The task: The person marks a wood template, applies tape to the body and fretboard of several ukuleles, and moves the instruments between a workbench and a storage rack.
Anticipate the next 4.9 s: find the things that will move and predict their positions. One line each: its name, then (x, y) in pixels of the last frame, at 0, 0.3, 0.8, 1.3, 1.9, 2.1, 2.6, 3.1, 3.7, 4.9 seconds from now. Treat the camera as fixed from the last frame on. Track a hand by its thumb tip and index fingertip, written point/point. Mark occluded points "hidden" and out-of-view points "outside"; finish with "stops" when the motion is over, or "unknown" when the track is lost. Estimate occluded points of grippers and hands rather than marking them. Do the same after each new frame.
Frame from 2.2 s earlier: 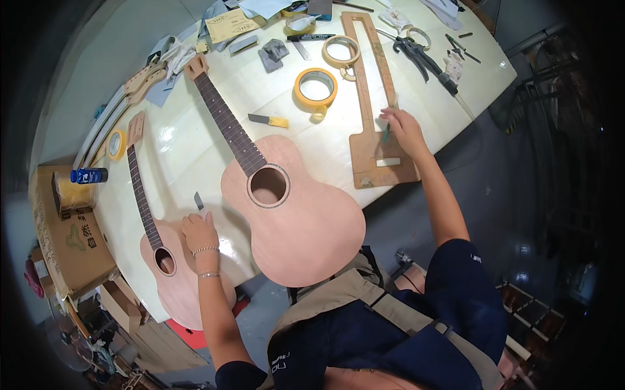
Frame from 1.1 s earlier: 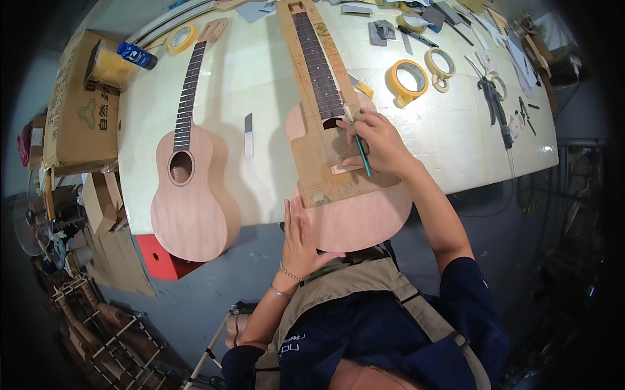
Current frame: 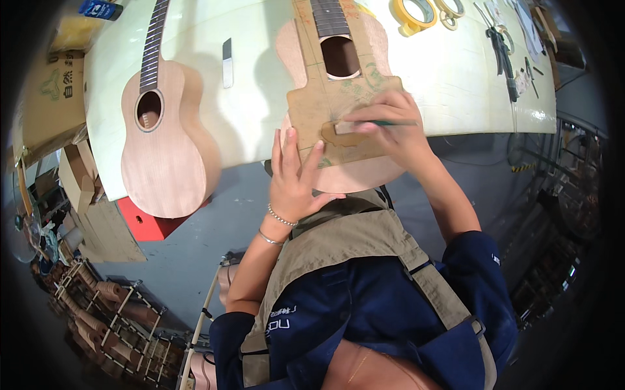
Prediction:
unfinished wooden ukulele (smaller): (148, 109) (148, 109) (160, 98) (167, 92) (181, 95) (183, 96) (190, 90) (159, 103) stops
slotted wooden template: (342, 88) (352, 85) (170, 111) (161, 108) (174, 130) (174, 131) (174, 131) (461, 113) (447, 76) (447, 73)
green pencil: (383, 123) (414, 97) (202, 112) (163, 120) (145, 199) (155, 195) (195, 145) (519, 185) (466, 63) (459, 62)
cream masking tape roll: (448, 5) (448, 5) (448, 5) (448, 5) (448, 5) (448, 5) (448, 5) (448, 5) (448, 5) (445, 120)
left hand: (343, 192)/(320, 140) (201, 169)/(167, 146) (177, 211)/(143, 173) (201, 214)/(149, 176) (200, 215)/(174, 176) (199, 217)/(174, 177) (200, 213)/(175, 174) (158, 209)/(121, 173) (302, 179)/(239, 124) (328, 143)/(317, 144)
right hand: (368, 118)/(367, 118) (404, 91)/(416, 97) (219, 91)/(229, 96) (196, 116)/(181, 80) (183, 174)/(176, 164) (180, 175)/(176, 171) (224, 130)/(228, 126) (502, 141)/(505, 163) (455, 68)/(455, 63) (410, 116)/(412, 93)

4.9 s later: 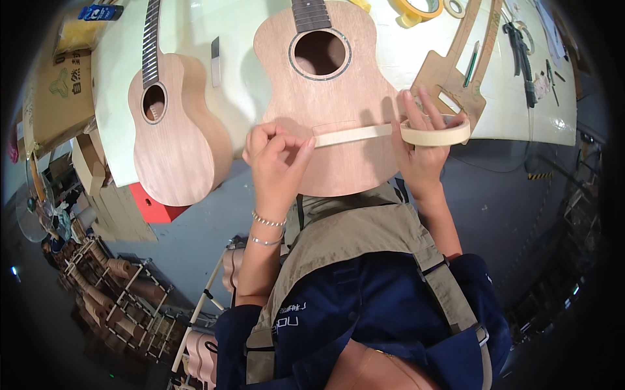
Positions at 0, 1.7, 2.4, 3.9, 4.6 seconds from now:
blade with white wrapped handle: (216, 61) (357, 148) (133, 146) (136, 144) (192, 168)
cream masking tape roll: (436, 128) (417, 118) (202, 147) (225, 149) (222, 163)
left hand: (311, 144)/(299, 146) (355, 133)/(346, 134) (130, 138)/(127, 139) (139, 148)/(135, 146) (187, 157)/(185, 158)
right hand: (402, 119)/(403, 94) (383, 118)/(382, 103) (185, 153)/(179, 134) (215, 142)/(200, 128) (201, 171)/(189, 162)

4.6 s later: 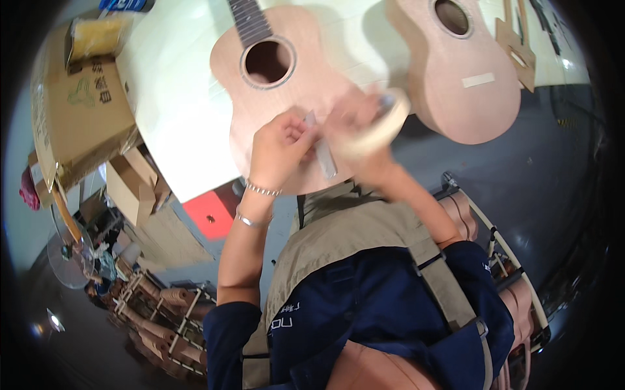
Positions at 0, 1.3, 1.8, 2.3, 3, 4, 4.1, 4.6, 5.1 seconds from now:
unfinished wooden ukulele (larger): (452, 18) outside outside stops
unfinished wooden ukulele (smaller): (268, 62) (128, 144) (179, 145) (181, 121) (184, 132) stops
blade with white wrapped handle: (320, 144) (204, 59) (204, 59) (204, 59) (204, 59) (204, 59) (204, 59) (203, 54) (354, 80)
cream masking tape roll: (374, 125) hidden outside stops
yellow tape roll: outside outside outside outside (482, 92) (470, 89) (469, 91) (450, 112) (435, 59)
left hand: (314, 130)/(307, 133) (131, 96)/(108, 51) (257, 140)/(287, 116) (344, 80)/(339, 64) (209, 136)/(209, 138) (232, 130)/(202, 109) (251, 128)/(219, 103) (214, 61)/(196, 65) (352, 87)/(332, 60)

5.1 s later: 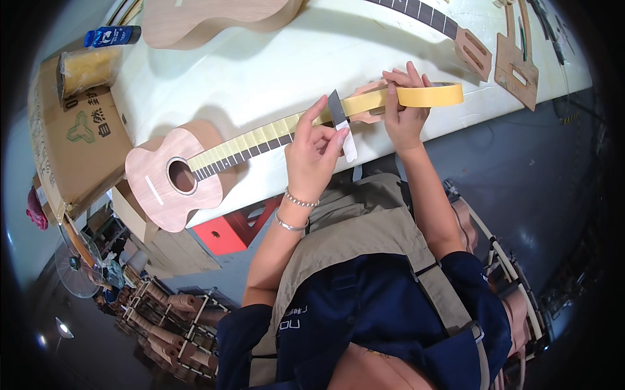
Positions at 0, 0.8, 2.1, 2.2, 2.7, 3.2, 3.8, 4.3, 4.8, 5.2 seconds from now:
blade with white wrapped handle: (343, 125) (323, 140) (313, 142) stops
yellow tape roll: (430, 95) (415, 121) (453, 107) (436, 100) (437, 89) (438, 94) (453, 124) (447, 123) (455, 124) (438, 95)
left hand: (342, 131)/(321, 101) (340, 150)/(321, 129) (206, 164)/(199, 165) (201, 164)/(196, 164) (207, 162)/(196, 161) (229, 181)/(190, 160) (226, 182)/(194, 159) (313, 128)/(326, 108) (197, 189)/(167, 165) (221, 188)/(196, 160)
right hand: (392, 86)/(399, 67) (388, 121)/(421, 79) (417, 93)/(469, 68) (408, 90)/(460, 65) (409, 82)/(449, 60) (404, 80)/(457, 64) (421, 101)/(441, 77) (412, 112)/(442, 75) (423, 104)/(448, 71) (403, 81)/(458, 60)

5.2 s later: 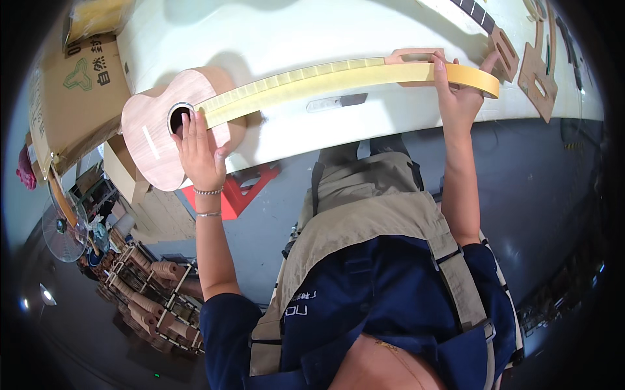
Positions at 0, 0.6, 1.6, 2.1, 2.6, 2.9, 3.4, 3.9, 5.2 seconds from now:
blade with white wrapped handle: (337, 101) (337, 101) (371, 80) (338, 8) (338, 8) (338, 8) (338, 8) (338, 8) (475, 30)
yellow tape roll: (471, 81) (465, 78) (447, 104) (515, 79) (545, 86) (539, 88) (532, 85) (524, 82) (503, 96)
left hand: (224, 144)/(199, 111) (384, 123)/(372, 80) (373, 85)/(353, 55) (421, 42)/(412, 19) outside outside outside (433, 34)/outside (472, 38)/(467, 14)
right hand: (436, 60)/(491, 54) (424, 59)/(458, 46) (408, 84)/(421, 64) (492, 59)/(516, 57) (541, 87)/(547, 74) (520, 65)/(519, 59) (513, 65)/(510, 58) (497, 56)/(525, 58) (472, 55)/(481, 37)

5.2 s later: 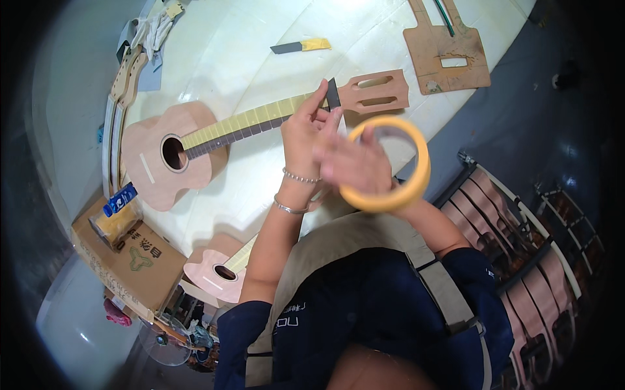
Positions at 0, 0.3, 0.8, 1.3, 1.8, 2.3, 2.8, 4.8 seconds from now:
unfinished wooden ukulele (larger): (174, 153) (174, 153) (174, 153) (174, 153) (174, 153) (174, 153) (174, 153) (211, 208)
unfinished wooden ukulele (smaller): (226, 272) (226, 272) (226, 272) (226, 272) (226, 272) (226, 272) (226, 272) (184, 256)
blade with white wrapped handle: (335, 105) (309, 153) (295, 157) (295, 157) (295, 157) (295, 157) (333, 112) (266, 332)
yellow tape roll: (385, 164) (402, 110) (457, 92) (436, 88) (426, 88) (420, 85) (413, 90) (228, 366)
left hand: (339, 114)/(323, 87) (318, 144)/(308, 131) (199, 155)/(196, 155) (197, 147)/(191, 145) (223, 163)/(182, 141) (349, 149)/(356, 123) (334, 118)/(321, 94) (129, 332)/(97, 324)
right hand: (339, 151)/(330, 135) (361, 123)/(388, 95) (449, 100)/(467, 62) (389, 82)/(388, 68) (380, 84)/(433, 49) (376, 83)/(412, 56) (369, 87)/(399, 56) unknown

